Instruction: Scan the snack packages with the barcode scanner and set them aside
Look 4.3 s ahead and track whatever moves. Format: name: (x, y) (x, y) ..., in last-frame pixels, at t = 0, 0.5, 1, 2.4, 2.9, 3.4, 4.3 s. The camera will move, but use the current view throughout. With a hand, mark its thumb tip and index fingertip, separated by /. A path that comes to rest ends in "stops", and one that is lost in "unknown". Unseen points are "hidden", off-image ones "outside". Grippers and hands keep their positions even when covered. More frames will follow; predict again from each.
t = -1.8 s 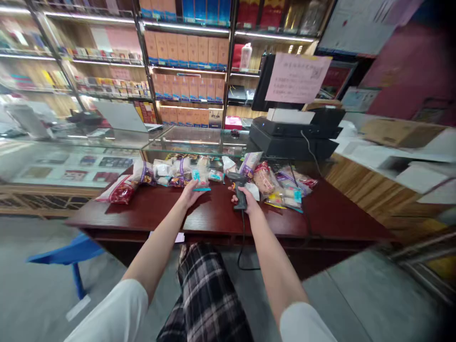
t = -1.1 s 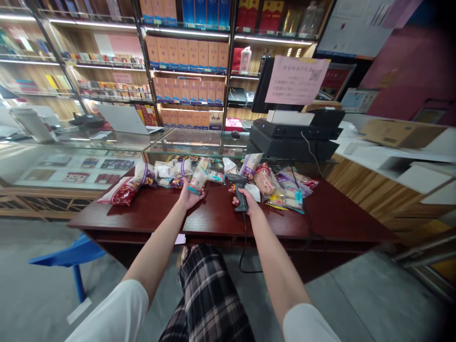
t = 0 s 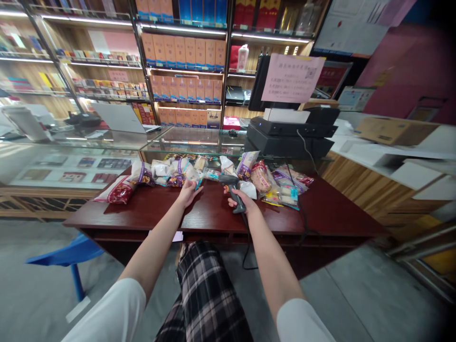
black handheld barcode scanner: (234, 192) (234, 193) (234, 192) (234, 186) (231, 180) stops
clear and blue snack pack: (195, 178) (194, 180) (194, 180) (163, 191) stops
clear and blue snack pack: (212, 175) (212, 175) (212, 175) (212, 175) (212, 175) (212, 172) (204, 166)
left hand: (198, 183)/(192, 179) (192, 176)/(192, 175) (193, 177)/(191, 178) (186, 180)/(181, 168) (210, 181)/(206, 168) (207, 176)/(206, 172) (201, 169)/(201, 169)
right hand: (231, 190)/(226, 188) (231, 192)/(226, 190) (232, 192)/(226, 189) (232, 183)/(228, 182) (230, 174)/(227, 175) stops

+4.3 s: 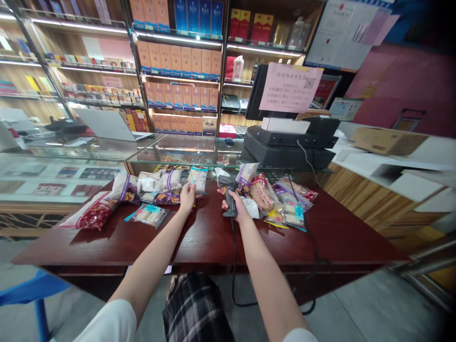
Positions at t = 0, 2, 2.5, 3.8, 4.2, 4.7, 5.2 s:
black handheld barcode scanner: (231, 197) (255, 189) (255, 189) hidden (239, 193) (239, 193) (234, 194)
clear and blue snack pack: (197, 181) (161, 177) stops
white wrapped bread pack: (222, 176) (222, 176) (226, 181) (213, 177) stops
left hand: (194, 184)/(195, 183) (183, 184)/(179, 171) (229, 201)/(231, 187) (210, 181)/(208, 174) (208, 181)/(207, 170) stops
right hand: (229, 191)/(225, 190) (254, 187)/(249, 185) (252, 188)/(250, 186) unknown

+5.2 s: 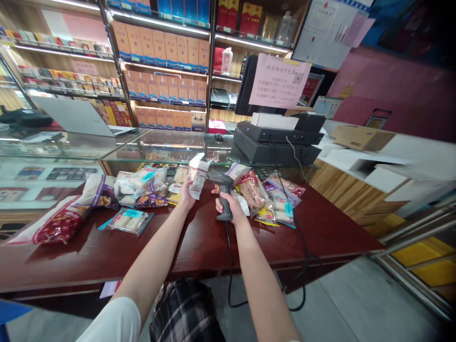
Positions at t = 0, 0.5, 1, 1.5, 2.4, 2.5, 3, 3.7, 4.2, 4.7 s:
black handheld barcode scanner: (224, 194) (224, 194) (228, 194) (232, 190) (269, 187) (269, 188) (253, 192) (258, 192) (255, 196) (255, 196)
white wrapped bread pack: (197, 176) (198, 176) (178, 166) (175, 175) stops
purple and white snack bag: (237, 172) (237, 172) (237, 172) (237, 172) (237, 172) (237, 172) (226, 179) (216, 179) (214, 172) (214, 171)
left hand: (195, 181)/(194, 169) (196, 183)/(194, 169) (183, 182)/(182, 169) (191, 186)/(183, 174) (246, 197)/(239, 184) (243, 198)/(237, 189) (225, 196)/(221, 193) (213, 193)/(203, 182) (212, 187)/(203, 175) (212, 186)/(201, 175)
right hand: (222, 194)/(218, 188) (222, 194)/(218, 188) (226, 191)/(223, 187) (230, 189)/(227, 187) (268, 183)/(265, 183) (267, 185)/(264, 186) (251, 188)/(249, 190) (257, 189)/(254, 186) (253, 191)/(249, 194) (254, 191)/(250, 193)

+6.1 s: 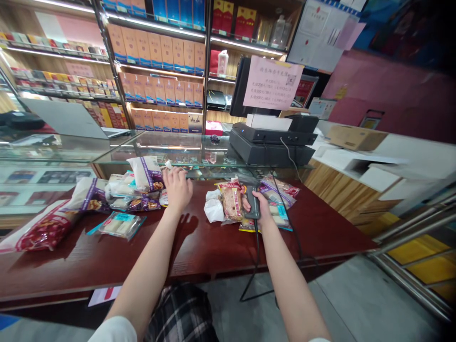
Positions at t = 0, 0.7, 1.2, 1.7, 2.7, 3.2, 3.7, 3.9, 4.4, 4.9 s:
white wrapped bread pack: (214, 207) (212, 206) (207, 195) (202, 181) (204, 179) (206, 179) (205, 179) (203, 179) (203, 179) (200, 168)
left hand: (190, 180)/(188, 173) (213, 201)/(211, 194) (210, 204)/(204, 192) (197, 187)/(198, 182) (194, 185)/(203, 184) (197, 189)/(202, 188) (199, 188)/(201, 188) (198, 189)/(199, 188) (198, 189)/(200, 187) (192, 178)/(192, 175)
right hand: (252, 192)/(243, 192) (254, 191)/(244, 191) (255, 190)/(245, 191) (254, 191)/(243, 190) (253, 190)/(241, 195) (250, 193)/(240, 198) (247, 195)/(239, 200) (247, 195)/(239, 200) (248, 196)/(241, 201) (253, 192)/(243, 195)

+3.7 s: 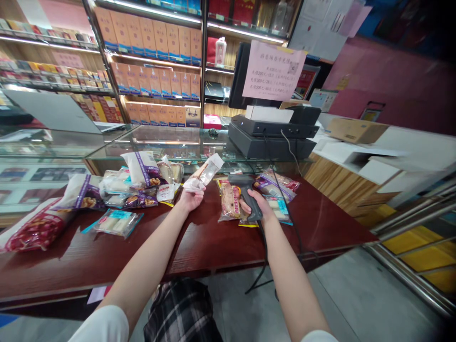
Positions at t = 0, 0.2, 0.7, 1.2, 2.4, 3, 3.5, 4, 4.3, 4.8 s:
black handheld barcode scanner: (248, 197) (248, 197) (249, 196) (253, 194) (242, 196) (238, 192) (235, 189) (239, 193) (233, 193) (234, 192)
white wrapped bread pack: (204, 174) (202, 174) (201, 174) (198, 163) (98, 162) (88, 167) stops
red and clear bread pack: (229, 199) (229, 199) (229, 199) (229, 199) (229, 199) (213, 194) (202, 186) (192, 179) stops
left hand: (197, 184)/(199, 183) (196, 184)/(198, 183) (196, 185)/(198, 182) (189, 173)/(190, 170) (131, 169)/(127, 159) (215, 204)/(207, 192) (196, 189)/(197, 182) (181, 181)/(190, 178) (185, 183)/(186, 179) (185, 183)/(187, 179)
right hand: (247, 190)/(239, 195) (247, 190)/(239, 195) (248, 191)/(241, 197) (253, 186)/(243, 190) (240, 189)/(238, 196) (236, 184)/(231, 187) (234, 184)/(228, 187) (237, 186)/(232, 189) (234, 186)/(226, 191) (233, 186)/(229, 189)

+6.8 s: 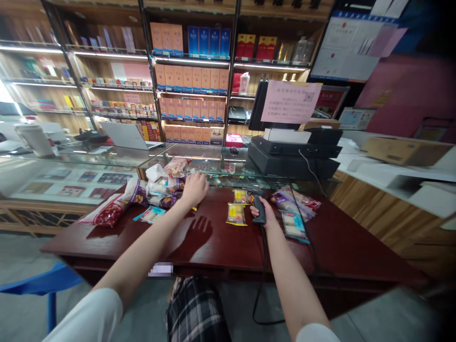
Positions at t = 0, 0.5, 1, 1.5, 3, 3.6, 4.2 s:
small yellow snack packet: (236, 214) (235, 213) (228, 201) (217, 190) (208, 174) (183, 159) (182, 161)
left hand: (209, 183)/(209, 178) (236, 209)/(230, 203) (230, 208)/(229, 203) (213, 192)/(213, 189) (202, 176)/(204, 173) (184, 162)/(181, 160) (188, 168)/(183, 163)

